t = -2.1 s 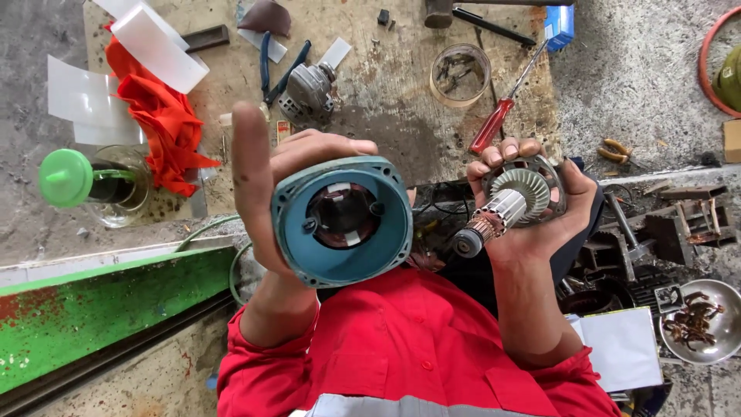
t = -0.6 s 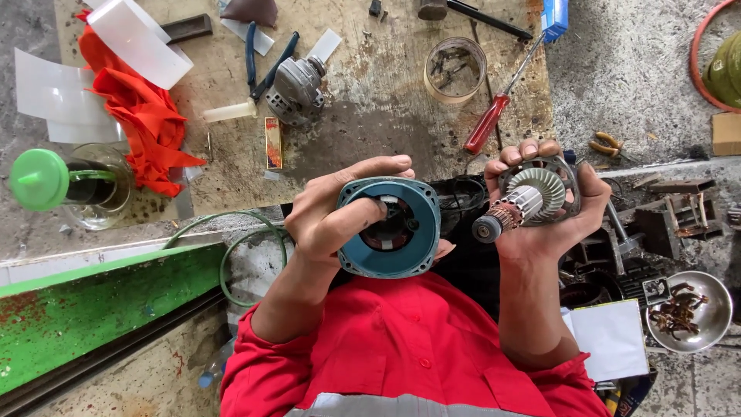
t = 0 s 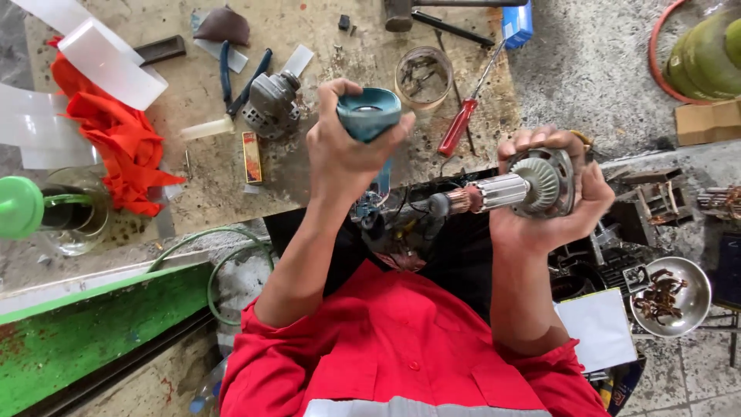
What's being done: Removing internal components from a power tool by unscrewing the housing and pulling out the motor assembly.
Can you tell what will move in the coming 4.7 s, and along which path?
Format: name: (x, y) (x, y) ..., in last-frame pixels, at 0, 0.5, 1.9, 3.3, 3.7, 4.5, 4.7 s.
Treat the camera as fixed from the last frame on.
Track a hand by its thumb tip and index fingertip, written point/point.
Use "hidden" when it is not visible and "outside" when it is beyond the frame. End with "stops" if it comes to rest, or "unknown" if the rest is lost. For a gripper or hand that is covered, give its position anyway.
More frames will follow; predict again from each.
teal motor housing: (369, 139) (350, 121) (337, 129) stops
motor armature with fan and end plate: (512, 190) (503, 184) (489, 188) (502, 170) (506, 174) (499, 184) (474, 196)
small black bearing cap: (438, 205) (418, 193) (406, 190) hidden hidden (403, 145) (403, 145)
left hand: (409, 125)/(357, 93) (374, 94)/(362, 70) (410, 202)/(410, 180) (409, 168)/(399, 149) (431, 200)/(430, 159) (428, 198)/(419, 170) (454, 228)/(444, 164)
right hand: (593, 172)/(553, 148) (596, 172)/(555, 145) (588, 192)/(555, 158) (573, 142)/(527, 127) (592, 158)/(546, 134) (590, 179)/(553, 151) (556, 184)/(515, 158)

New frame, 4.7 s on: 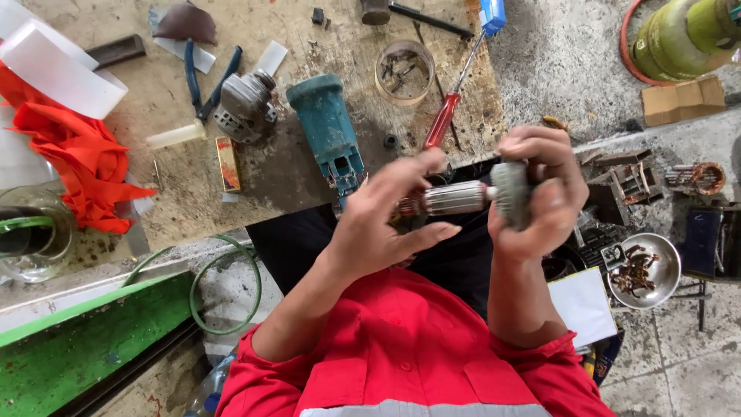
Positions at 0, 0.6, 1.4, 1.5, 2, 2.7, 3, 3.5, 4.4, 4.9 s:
motor armature with fan and end plate: (469, 197) (469, 216) (446, 206) (445, 202) (474, 192) (460, 215) (458, 210) (456, 202) (451, 192) (407, 138)
left hand: (449, 230)/(436, 164) (446, 233)/(456, 200) (425, 221)/(439, 191) (416, 206)/(440, 186) (359, 194)/(357, 187) (443, 259)/(435, 204) (420, 223)/(456, 202) (425, 221)/(441, 191) (406, 228)/(419, 184) (357, 129)/(269, 88)
right hand: (554, 183)/(509, 156) (469, 269)/(492, 159) (443, 250)/(464, 142) (443, 242)/(466, 131) (501, 244)/(546, 67) (474, 262)/(503, 96) (465, 264)/(489, 108) (461, 256)/(487, 107) (498, 195)/(500, 72) (407, 144)/(416, 31)

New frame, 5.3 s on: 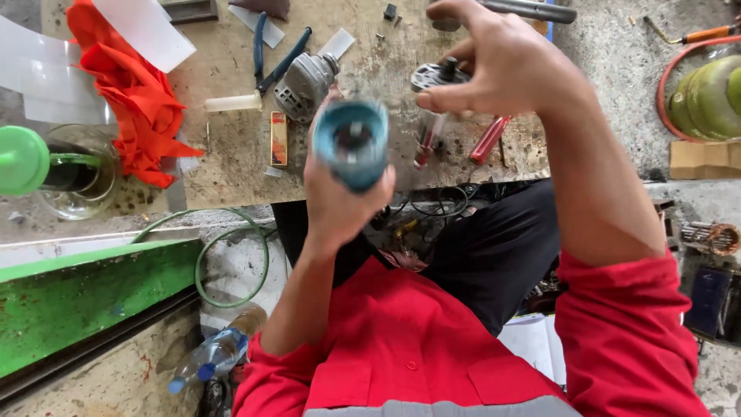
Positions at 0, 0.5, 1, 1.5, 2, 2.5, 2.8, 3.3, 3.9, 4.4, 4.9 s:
teal motor housing: (352, 145) (374, 279) (466, 293) outside (607, 376) (575, 348) (575, 345) (616, 350) outside (703, 387) (433, 243)
motor armature with fan and end plate: (434, 104) (384, 104) (369, 92) stops
left hand: (388, 167)/(335, 99) (380, 269)/(352, 240) (437, 294)/(436, 272) (579, 411)/outside (550, 362)/(579, 391) (528, 372)/(556, 387) (518, 366)/(543, 379) (561, 384)/(595, 400) outside/(691, 407) outside/(650, 409) (445, 250)/(389, 190)
right hand: (422, 104)/(430, 16) (382, 71)/(392, 22) (435, 249)/(423, 200) (541, 308)/(511, 274) (509, 293)/(479, 257) (480, 282)/(454, 250) (487, 278)/(453, 245) (496, 287)/(475, 257) (527, 290)/(514, 267) (572, 324)/(518, 282) (440, 227)/(440, 196)

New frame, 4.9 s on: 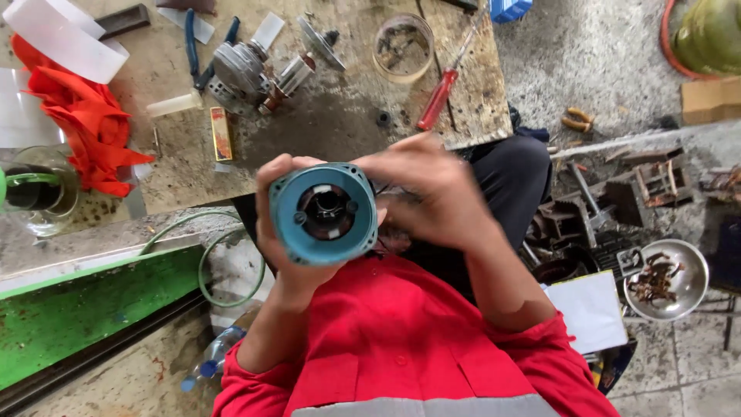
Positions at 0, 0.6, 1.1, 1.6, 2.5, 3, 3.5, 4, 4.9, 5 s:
teal motor housing: (324, 213) (339, 186) (343, 186) (339, 202) (345, 242) (339, 289) (339, 270) (342, 265) (349, 275) (348, 273)
long thin metal rod: (439, 67) (435, 65) hidden hidden (489, 326) (392, 299) (383, 282) (379, 280) (380, 287) (378, 286)
red-handled screwdriver: (448, 79) (448, 79) (408, 63) (442, 59) stops
left hand: (358, 221)/(286, 165) (362, 195)/(311, 146) (361, 198)/(317, 146) (347, 204)/(318, 163) (336, 233)/(325, 205) (335, 267)/(317, 251) (338, 251)/(324, 232) (335, 245)/(327, 229) (342, 255)/(333, 237) (343, 256)/(330, 234)
right hand: (367, 201)/(357, 167) (457, 120)/(465, 118) (469, 87)/(475, 80) (644, 119)/(670, 114) (541, 320)/(641, 347) (497, 369)/(459, 357) (485, 352)/(447, 335) (469, 355)/(445, 339) (460, 363)/(438, 343) (462, 366)/(439, 350)

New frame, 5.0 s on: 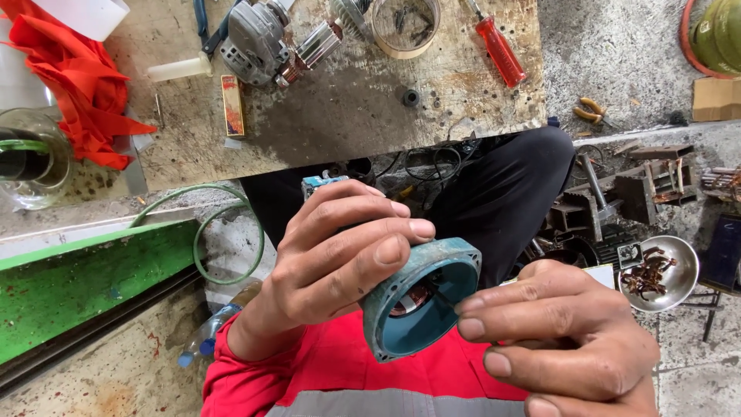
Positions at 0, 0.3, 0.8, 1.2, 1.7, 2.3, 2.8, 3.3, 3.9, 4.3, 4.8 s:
teal motor housing: (415, 287) (425, 291) (435, 303) (432, 294) (426, 266) (403, 233) (368, 214) (365, 181) (370, 190) (386, 192) (384, 196)
long thin metal rod: (445, 300) (460, 308) (478, 320) (511, 316) (534, 314) (576, 267) (537, 245) (514, 218) (516, 206) (502, 193) (437, 67)
left hand: (401, 263)/(402, 244) (409, 263)/(415, 246) (417, 283)/(432, 271) (417, 266)/(423, 249) (416, 252)/(419, 225) (390, 309)/(407, 277) (403, 197)/(353, 283) (398, 157)/(345, 250) (403, 163)/(356, 267) (423, 172)/(370, 271) (378, 195)/(333, 140)
right hand: (537, 392)/(502, 368) (553, 400)/(515, 382) (569, 397)/(521, 396) (561, 396)/(539, 385) (675, 370)/(665, 387) (703, 277)/(697, 268) (681, 243)/(677, 213) (610, 223)/(613, 202) (594, 214)/(598, 196) (588, 157)/(588, 134) (444, 18)/(452, 5)

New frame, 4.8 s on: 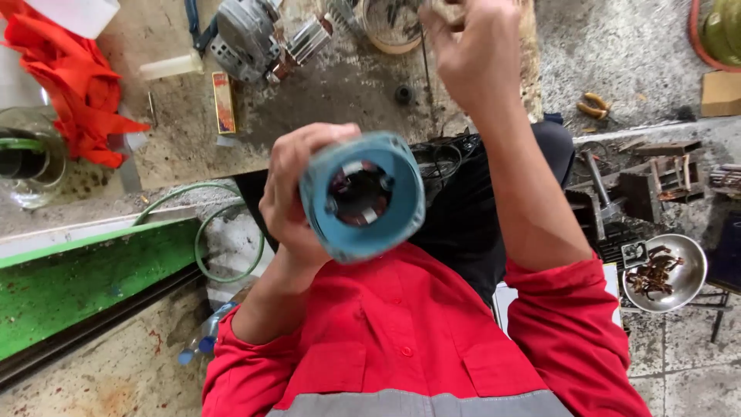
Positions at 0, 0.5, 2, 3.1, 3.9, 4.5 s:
teal motor housing: (361, 197) (325, 94) (348, 75) (377, 82) (366, 83) (366, 83)
small black bearing cap: (403, 95) (403, 95) hidden (438, 130) (427, 152) (422, 172)
long thin metal rod: (425, 64) (410, 33) stops
left hand: (358, 196)/(309, 140) (381, 106)/(332, 52) (393, 87)/(293, 1) (405, 96)/(384, 41) (410, 146)/(419, 133) (416, 178)/(417, 151)
right hand: (433, 13)/outside (384, 176)/(381, 99) (396, 99)/(402, 86) (439, 145)/(453, 133) (429, 163)/(450, 145) (419, 170)/(446, 173)

